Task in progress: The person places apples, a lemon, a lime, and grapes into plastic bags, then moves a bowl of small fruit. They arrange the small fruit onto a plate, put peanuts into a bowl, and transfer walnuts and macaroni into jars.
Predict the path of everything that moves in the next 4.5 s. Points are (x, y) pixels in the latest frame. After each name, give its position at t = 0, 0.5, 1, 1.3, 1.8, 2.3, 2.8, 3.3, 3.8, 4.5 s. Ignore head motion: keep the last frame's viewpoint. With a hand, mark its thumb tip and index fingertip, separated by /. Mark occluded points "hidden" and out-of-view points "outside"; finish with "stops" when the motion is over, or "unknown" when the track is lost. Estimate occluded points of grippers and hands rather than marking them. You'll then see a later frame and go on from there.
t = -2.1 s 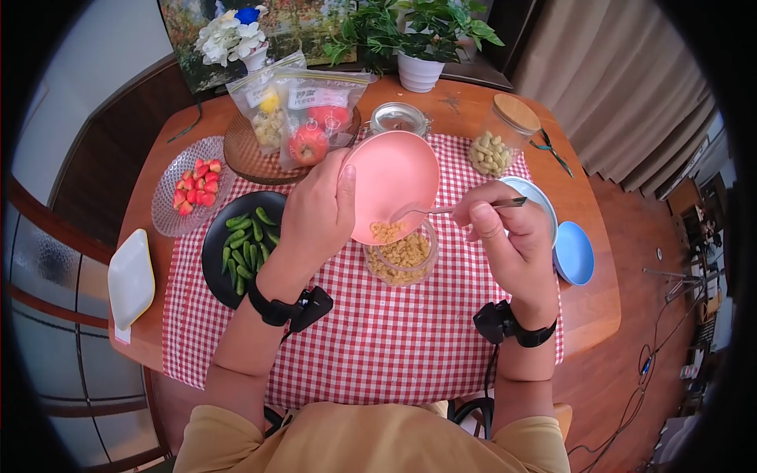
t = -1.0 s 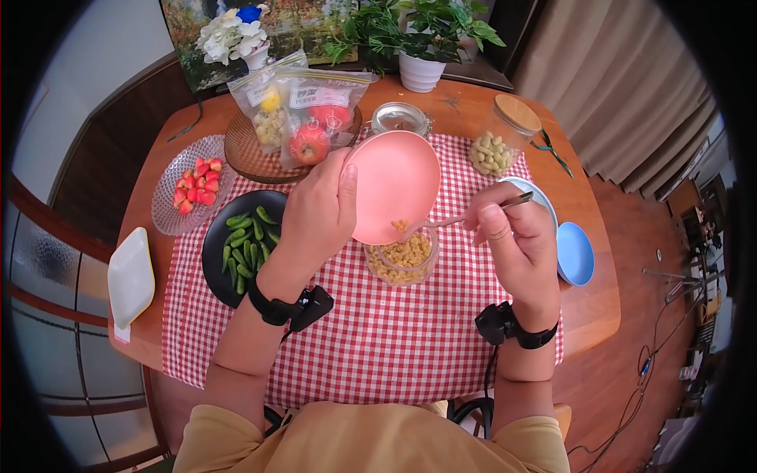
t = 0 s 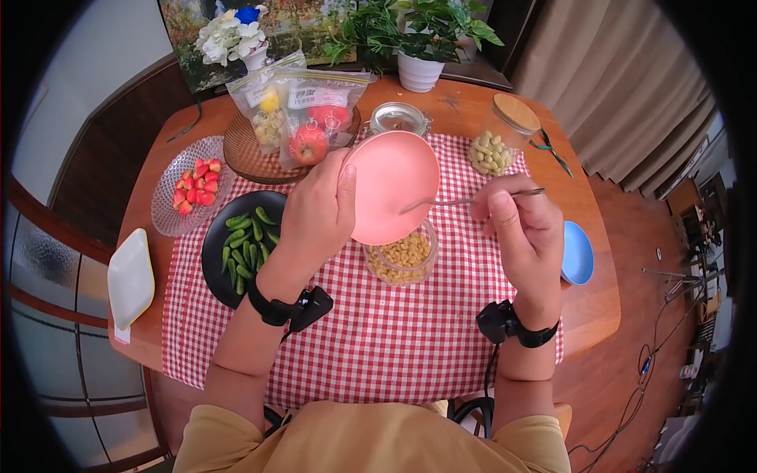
pink bowl: (389, 187) (398, 191) (463, 214) (590, 229) (575, 249) (575, 249) (582, 232) (530, 215) (526, 209) (526, 209)
metal spoon: (461, 201) (433, 194) (503, 222) (601, 247) (583, 262) (584, 266) (591, 253) (548, 230) stops
blue bowl: (576, 253) (576, 253) (576, 253) (576, 253) (576, 253) (569, 274) (576, 263) (522, 246) (519, 241) (514, 238)
left hand: (351, 167)/(354, 155) (338, 164)/(360, 165) (363, 175)/(385, 197) (352, 170)/(373, 184) (353, 168)/(372, 182) (357, 172)/(374, 185) (358, 173)/(374, 184) (359, 172)/(372, 183) (363, 177)/(372, 185) (387, 227)/(380, 220)
right hand: (490, 194)/(482, 202) (477, 160)/(464, 164) (507, 195)/(489, 186) (614, 242)/(602, 239) (596, 258)/(587, 263) (591, 257)/(583, 264) (601, 245)/(591, 252) (560, 218)/(557, 230) (548, 226)/(537, 237) (539, 234)/(527, 237)

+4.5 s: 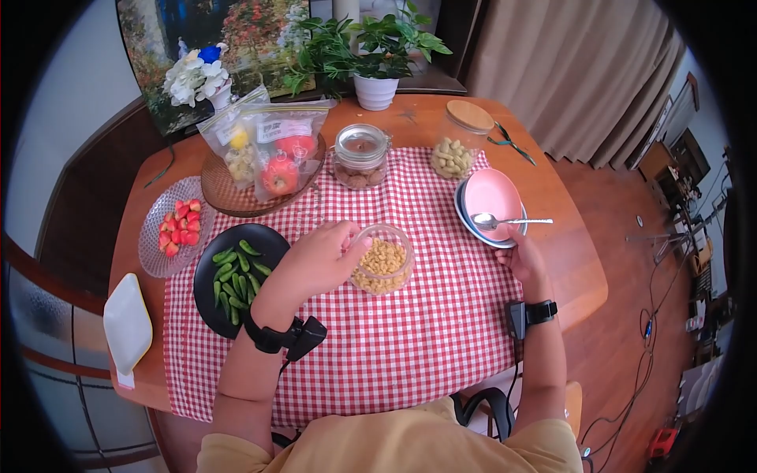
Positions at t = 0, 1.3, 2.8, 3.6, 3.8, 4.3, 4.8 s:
clear jar of macaroni: (381, 259) (371, 261) (410, 182) (412, 181) (412, 179) (412, 171) (418, 173)
left hand: (362, 241)/(355, 236) (399, 345)/(388, 351) (397, 345)/(389, 346) stops
right hand: (509, 225)/(499, 230) (362, 278)/(371, 232) (393, 177)/(416, 152) (395, 173)/(418, 147) (395, 170)/(418, 148) (395, 159)/(425, 141) (354, 311)/(368, 309)

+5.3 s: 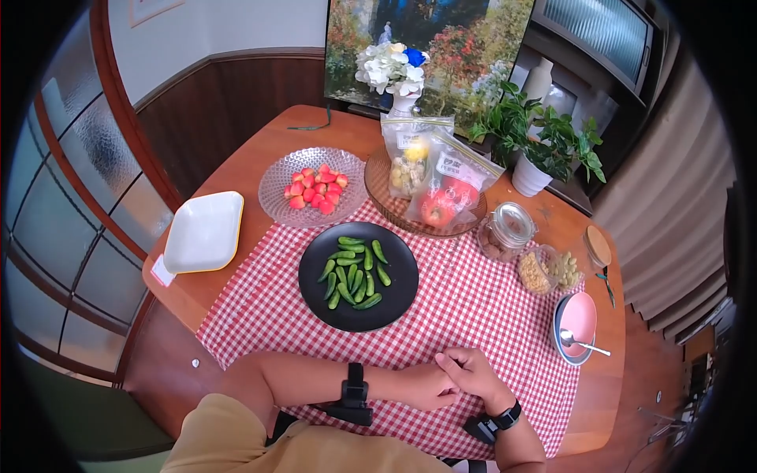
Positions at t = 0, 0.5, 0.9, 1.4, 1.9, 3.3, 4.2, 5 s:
larger clear zip bag: (453, 183) (453, 183) (453, 183) (453, 183) (455, 193) (441, 193) (458, 212) (470, 151)
red apple: (461, 192) (461, 192) (461, 192) (461, 192) (461, 192) (463, 195) (465, 205) (483, 172)
left hand: (454, 400)/(446, 398) (455, 401)/(448, 400) (454, 401)/(447, 400) (457, 403)/(452, 402) (469, 175)/(472, 165) (458, 170)/(453, 171) (455, 219)/(450, 218) (476, 88)/(469, 80)
right hand: (438, 357)/(443, 371) (439, 357)/(443, 369) (438, 358)/(441, 365) (440, 357)/(441, 361) (440, 357)/(440, 364) (439, 356)/(442, 368) (461, 218)/(452, 228) (483, 211)/(469, 216)

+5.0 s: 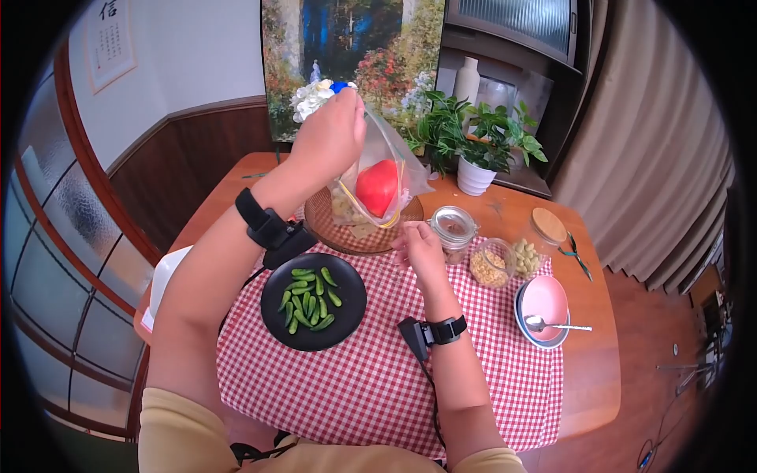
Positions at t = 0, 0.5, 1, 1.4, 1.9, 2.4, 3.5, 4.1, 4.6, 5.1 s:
larger clear zip bag: (381, 169) (394, 189) (396, 225) (398, 224) (368, 170) (395, 224) (379, 205) (385, 240) (370, 196) (363, 188)
red apple with yellow patch: hidden (413, 226) (397, 225) (391, 225) (383, 226) stops
red apple: (381, 187) (386, 191) (379, 229) (366, 229) (349, 228) stops
left hand: (360, 114)/(354, 109) (346, 144)/(348, 149) (352, 189)/(352, 194) (383, 242)/(381, 222) (343, 155)/(339, 155) (353, 227)/(351, 198) (316, 174)/(318, 179) (334, 189)/(335, 193) (303, 166)/(304, 172) (287, 164)/(290, 169)
right hand: (408, 221)/(399, 229) (444, 210)/(438, 217) (439, 212)/(432, 218) (433, 213)/(424, 217) (443, 206)/(423, 213) (421, 231)/(416, 226) (426, 238)/(432, 230) (468, 208)/(466, 217) (448, 213)/(430, 228) (440, 225)/(434, 237)

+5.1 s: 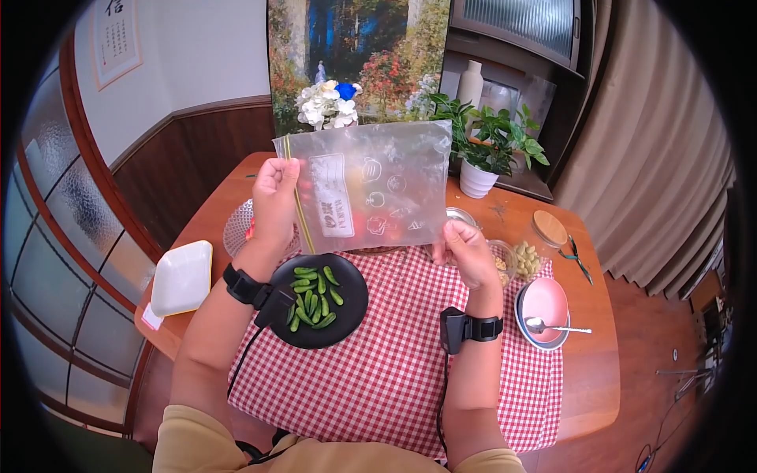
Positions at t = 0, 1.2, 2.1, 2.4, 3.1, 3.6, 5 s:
larger clear zip bag: (367, 187) (331, 201) (206, 213) (228, 209) stops
smaller clear zip bag: (352, 172) (352, 172) (352, 172) (352, 172) (361, 175) (383, 155) (383, 186)
yellow lemon: (354, 179) (354, 179) (354, 179) (354, 179) (358, 177) (380, 165) (375, 187)
green lime: (373, 192) (373, 192) (373, 192) (373, 192) (376, 193) (388, 179) (389, 215)
bunch of green grapes: (346, 199) (346, 199) (346, 199) (346, 199) (353, 199) (359, 181) (351, 222)
left hand: (293, 162)/(295, 167) (286, 202)/(285, 198) (194, 222)/(195, 222) (203, 221)/(191, 219) (341, 157)/(330, 157) (370, 129)/(366, 128) (339, 134)/(336, 136)
right hand: (442, 225)/(436, 237) (442, 208)/(435, 213) (429, 212)/(423, 229) (426, 215)/(420, 229) (433, 215)/(429, 227) (419, 219)/(415, 232) (398, 257)/(396, 249)

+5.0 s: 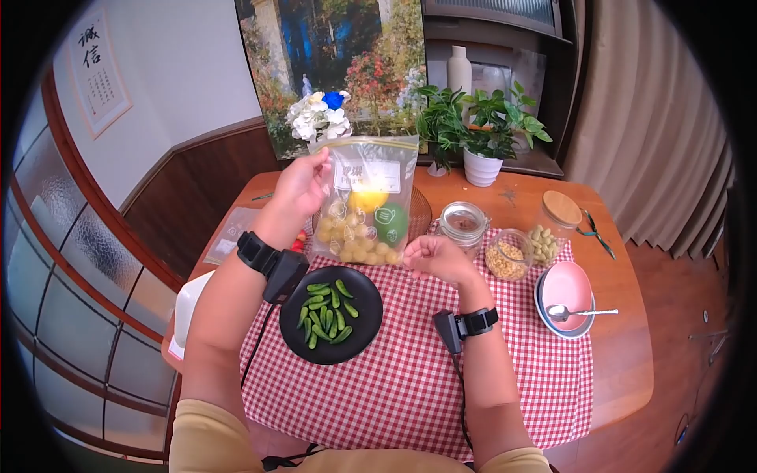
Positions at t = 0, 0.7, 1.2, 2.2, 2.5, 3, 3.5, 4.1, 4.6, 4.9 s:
smaller clear zip bag: (363, 201) (361, 227) (362, 227) (361, 164) (374, 155) (371, 260) (369, 268) (392, 352) (379, 342) (376, 337)
yellow lemon: (368, 196) (369, 208) (368, 210) (372, 217) stops
green lime: (390, 221) (380, 228) (384, 216) (360, 200) (372, 201) stops
bunch of green grapes: (350, 235) (354, 240) (364, 231) (339, 222) (332, 234) stops
left hand: (325, 148)/(323, 151) (323, 238)/(318, 242) (326, 233)/(323, 237) (326, 109)/(331, 113) (314, 116)/(319, 118) (324, 289)/(328, 297) (328, 317)/(341, 300) (341, 350)/(369, 339) (323, 340)/(337, 321) (317, 331)/(323, 316)
right hand: (405, 262)/(403, 254) (395, 261)/(404, 272) (406, 237)/(400, 249) (428, 214)/(420, 203) (440, 206)/(417, 212) (405, 246)/(412, 246) (414, 231)/(419, 254) (417, 279)/(414, 277) (423, 282)/(421, 280) (421, 271)/(420, 268)

